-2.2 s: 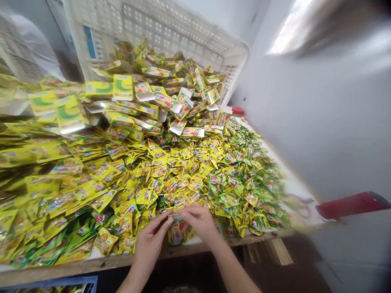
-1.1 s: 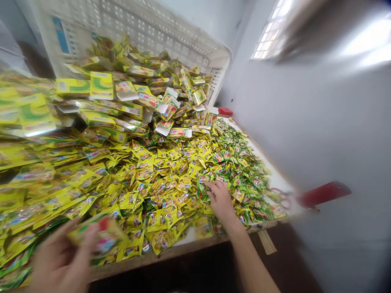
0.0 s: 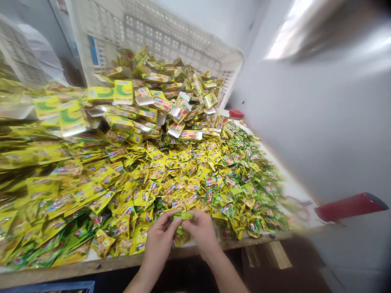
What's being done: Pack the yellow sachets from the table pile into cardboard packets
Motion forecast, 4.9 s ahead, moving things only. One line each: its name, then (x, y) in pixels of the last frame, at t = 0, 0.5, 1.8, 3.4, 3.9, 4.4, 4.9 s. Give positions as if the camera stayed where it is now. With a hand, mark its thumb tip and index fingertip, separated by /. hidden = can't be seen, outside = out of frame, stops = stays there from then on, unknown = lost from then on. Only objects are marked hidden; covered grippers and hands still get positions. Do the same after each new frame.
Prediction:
yellow cardboard packet: (120, 121) (120, 121) (115, 125) (179, 217) (160, 231) stops
bunch of green and yellow sachets: (183, 220) (212, 205) (188, 217) (187, 209) (172, 215) hidden hidden
left hand: (180, 219)/(180, 212) (196, 184)/(191, 180) (119, 124)/(121, 126) (182, 218)/(178, 208) (166, 220)/(170, 218) unknown
right hand: (182, 221)/(183, 219) (209, 205)/(209, 203) (189, 218)/(189, 214) (189, 209)/(185, 208) (179, 219)/(169, 218) unknown

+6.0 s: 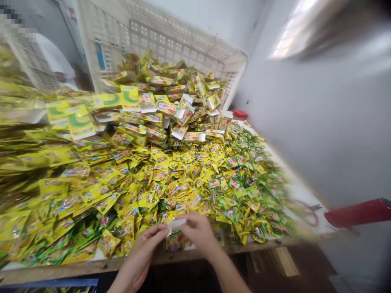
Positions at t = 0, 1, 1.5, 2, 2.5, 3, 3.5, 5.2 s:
bunch of green and yellow sachets: hidden hidden (231, 201) (199, 200) (193, 199) (202, 215) (202, 226) hidden
left hand: (170, 226)/(171, 227) (172, 240)/(176, 231) unknown
right hand: (181, 225)/(176, 221) (185, 239)/(177, 232) (232, 204)/(228, 196) (202, 198)/(200, 197) (194, 203)/(195, 193) (197, 215)/(197, 210) (199, 226)/(200, 217) unknown

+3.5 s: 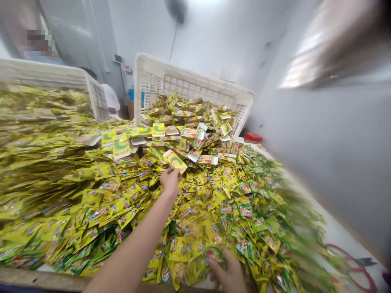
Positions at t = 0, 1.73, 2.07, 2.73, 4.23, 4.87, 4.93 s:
yellow cardboard packet: (175, 161) hidden hidden (212, 264) (206, 263) (210, 264) (210, 264)

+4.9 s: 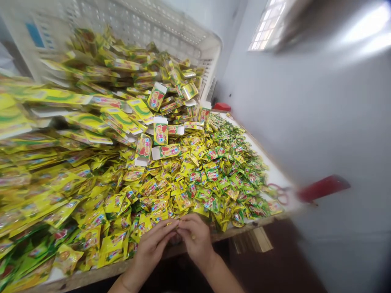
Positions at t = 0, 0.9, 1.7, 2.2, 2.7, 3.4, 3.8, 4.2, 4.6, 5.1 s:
yellow cardboard packet: (143, 149) (143, 149) (143, 149) (145, 155) (171, 197) (168, 220) (159, 231) (166, 232) (162, 234) (162, 234)
bunch of green and yellow sachets: hidden (159, 209) (160, 212) (176, 221) (176, 214) (175, 205) hidden hidden hidden hidden
right hand: (183, 229)/(178, 228) (162, 210)/(160, 202) (160, 218)/(167, 216) (173, 223)/(174, 218) unknown

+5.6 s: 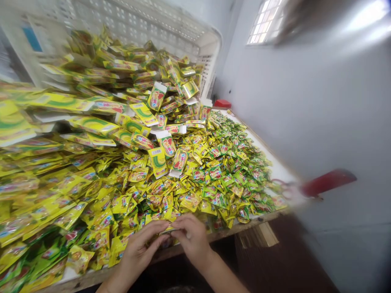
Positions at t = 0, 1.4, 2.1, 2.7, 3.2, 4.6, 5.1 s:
yellow cardboard packet: (178, 162) (178, 162) (178, 162) (179, 160) (160, 209) hidden hidden
bunch of green and yellow sachets: hidden (211, 187) (173, 215) (198, 219) (188, 202) hidden hidden
left hand: (163, 238)/(168, 229) (137, 241)/(136, 232) (170, 214)/(172, 210) (180, 164)/(176, 165) (167, 213)/(164, 199) unknown
right hand: (173, 233)/(170, 228) (208, 187)/(207, 186) (173, 218)/(177, 213) (199, 219)/(195, 214) (186, 205)/(187, 197) unknown

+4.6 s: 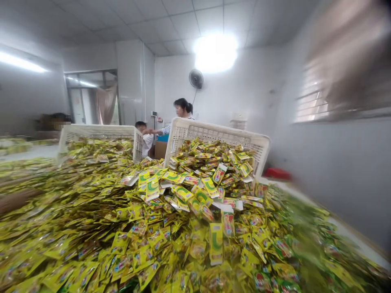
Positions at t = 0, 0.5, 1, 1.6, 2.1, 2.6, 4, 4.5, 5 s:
yellow cardboard packet: (216, 242) (216, 242) (216, 242) (216, 242) (216, 242) (216, 242) (216, 242) (216, 242) (221, 235)

